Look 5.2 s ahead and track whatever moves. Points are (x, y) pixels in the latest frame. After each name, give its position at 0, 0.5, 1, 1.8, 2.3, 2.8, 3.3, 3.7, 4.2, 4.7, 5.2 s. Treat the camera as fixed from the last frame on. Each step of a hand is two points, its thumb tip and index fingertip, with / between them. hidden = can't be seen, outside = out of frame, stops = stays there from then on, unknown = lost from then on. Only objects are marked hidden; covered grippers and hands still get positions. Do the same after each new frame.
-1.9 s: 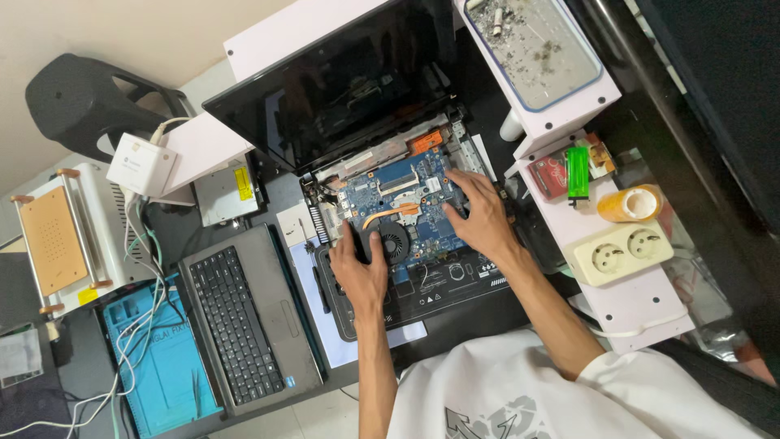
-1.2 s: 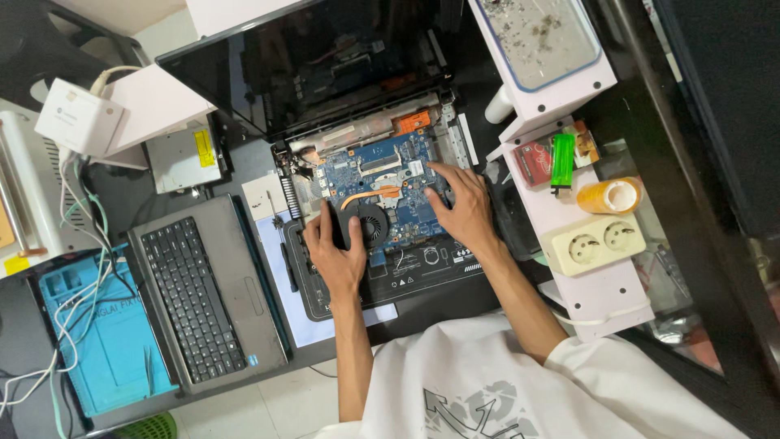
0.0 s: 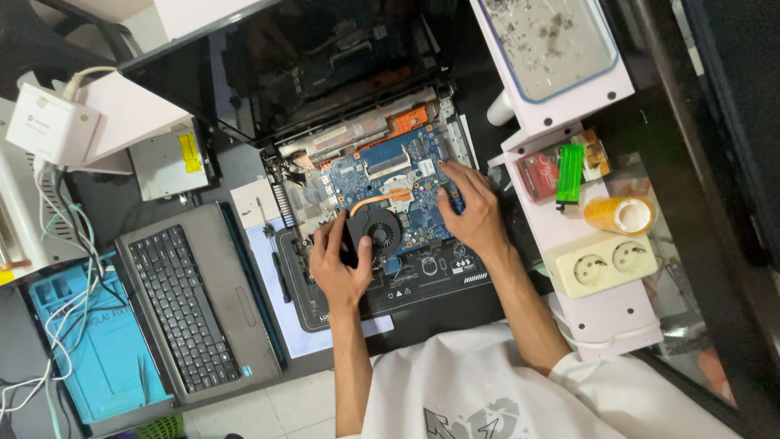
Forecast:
black screwdriver: (279, 273) (279, 273) (278, 268) (276, 261) (292, 241) (348, 205) (358, 187) (366, 177) (371, 174) (406, 171) hidden
left hand: (366, 237)/(343, 211) (364, 234)/(339, 207) (290, 251)/(284, 238) (280, 273)/(271, 269) (283, 260)/(281, 250) (338, 212)/(342, 201) (342, 206)/(352, 189) (349, 185)/(355, 177) (347, 185)/(357, 177) (382, 172)/(383, 165) (392, 171)/(396, 157)
right hand: (444, 190)/(445, 166) (443, 194)/(444, 167) (443, 196)/(445, 168) (426, 208)/(420, 184) (417, 208)/(424, 175) (418, 211)/(421, 177) (415, 205)/(419, 175) stops

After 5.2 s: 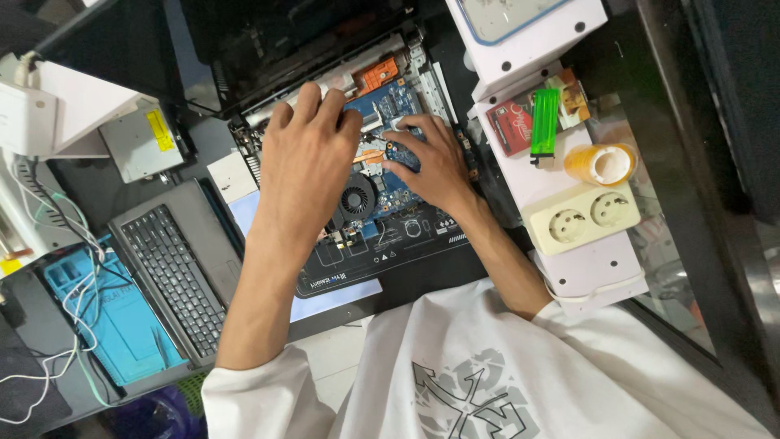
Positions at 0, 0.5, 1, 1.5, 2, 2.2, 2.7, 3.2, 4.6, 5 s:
left hand: (339, 140)/(340, 123) (340, 140)/(342, 126) (350, 132)/(352, 121) (370, 113)/(370, 102) (354, 119)/(365, 95) (364, 115)/(370, 98) (372, 111)/(374, 94) (375, 104)/(373, 102) (359, 113)/(361, 106) (359, 116)/(368, 101)
right hand: (385, 166)/(385, 135) (387, 169)/(387, 138) (387, 168)/(389, 138) (388, 168)/(391, 139) (390, 168)/(392, 140) (390, 170)/(392, 142) (390, 171)/(391, 144) (390, 172)/(395, 146) stops

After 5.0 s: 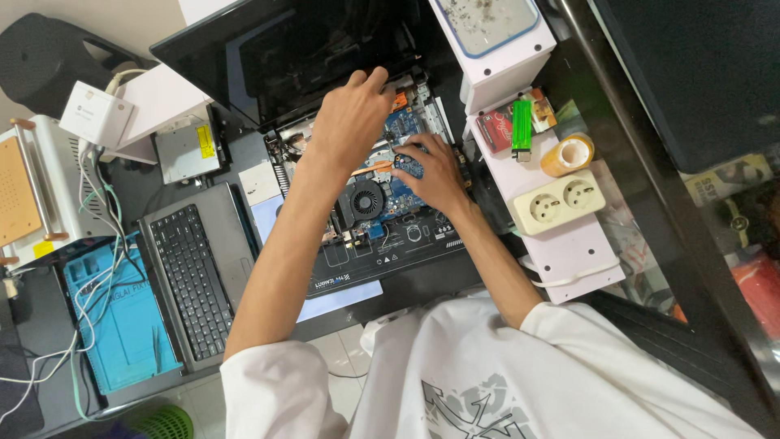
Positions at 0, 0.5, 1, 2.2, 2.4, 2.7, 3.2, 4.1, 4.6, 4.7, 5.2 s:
black screwdriver: hidden hidden hidden hidden hidden hidden hidden (355, 141) (341, 174) (344, 175) (341, 183)
left hand: (369, 111)/(377, 100) (362, 113)/(374, 96) (371, 109)/(374, 103) (369, 117)/(373, 108) (364, 120)/(364, 125) (372, 116)/(371, 118) (371, 118)/(375, 113) (354, 139)/(338, 137) (335, 173)/(327, 175) (337, 177)/(329, 179) (334, 183)/(327, 184)
right hand: (395, 174)/(397, 151) (398, 172)/(400, 150) (393, 172)/(396, 150) (394, 172)/(397, 148) (394, 173)/(397, 149) (394, 173)/(396, 151) (394, 174)/(397, 150) (394, 176)/(397, 152) (403, 163)/(407, 152) (406, 161)/(407, 154) (412, 163)/(415, 157)

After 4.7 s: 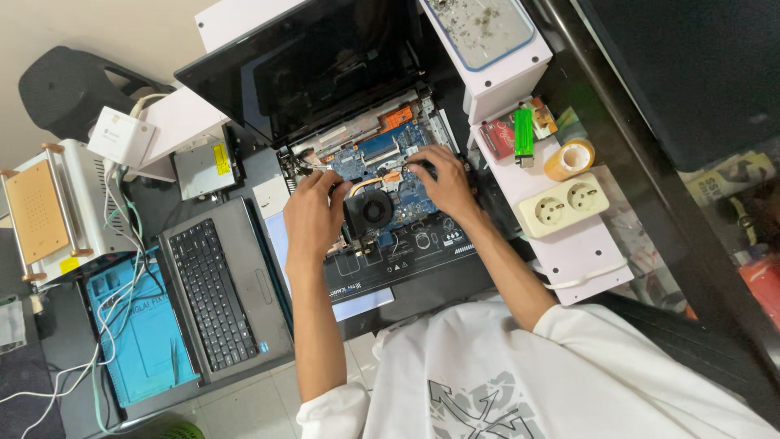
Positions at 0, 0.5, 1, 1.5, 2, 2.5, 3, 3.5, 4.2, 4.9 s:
black screwdriver: (355, 182) (352, 189) (346, 182) (325, 169) (342, 162) hidden hidden hidden hidden hidden
left hand: (348, 183)/(340, 186) (345, 189)/(339, 190) (337, 184)/(330, 185) (324, 167)/(314, 166) (332, 164)/(331, 151) (359, 149)/(375, 129) (343, 151)/(356, 131) (357, 137)/(357, 141) (347, 135)/(353, 128) (355, 136)/(358, 136)
right hand: (412, 169)/(414, 162) (419, 169)/(422, 163) (397, 174)/(395, 157) (391, 189)/(389, 163) (391, 188)/(390, 161) (390, 189)/(389, 161) (391, 189)/(390, 162) stops

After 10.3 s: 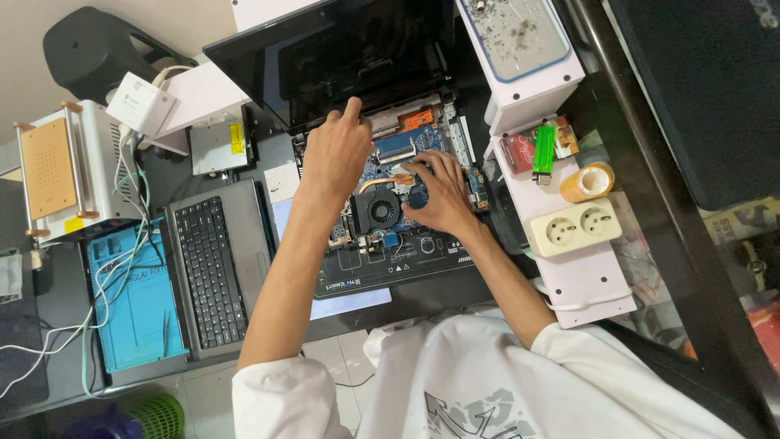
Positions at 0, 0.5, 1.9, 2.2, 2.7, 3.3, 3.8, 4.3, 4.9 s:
black cooling fan with copper heat pipe: (377, 207) (377, 207) (377, 207) (377, 207) (378, 211) (372, 210) (370, 213) (281, 243) (242, 291)
left hand: (366, 149)/(357, 139) (350, 147)/(354, 139) (291, 258)/(286, 266) (293, 254)/(279, 258) (363, 216)/(360, 209) (351, 215)/(349, 209) (348, 218)/(343, 209) (266, 263)/(263, 258) (239, 307)/(227, 315)
right hand: (405, 205)/(404, 168) (406, 207)/(405, 167) (406, 210)/(407, 167) (406, 210)/(407, 168) (405, 204)/(408, 161) (416, 179)/(429, 139) (416, 183)/(428, 145) (388, 200)/(386, 190) (396, 194)/(408, 202)

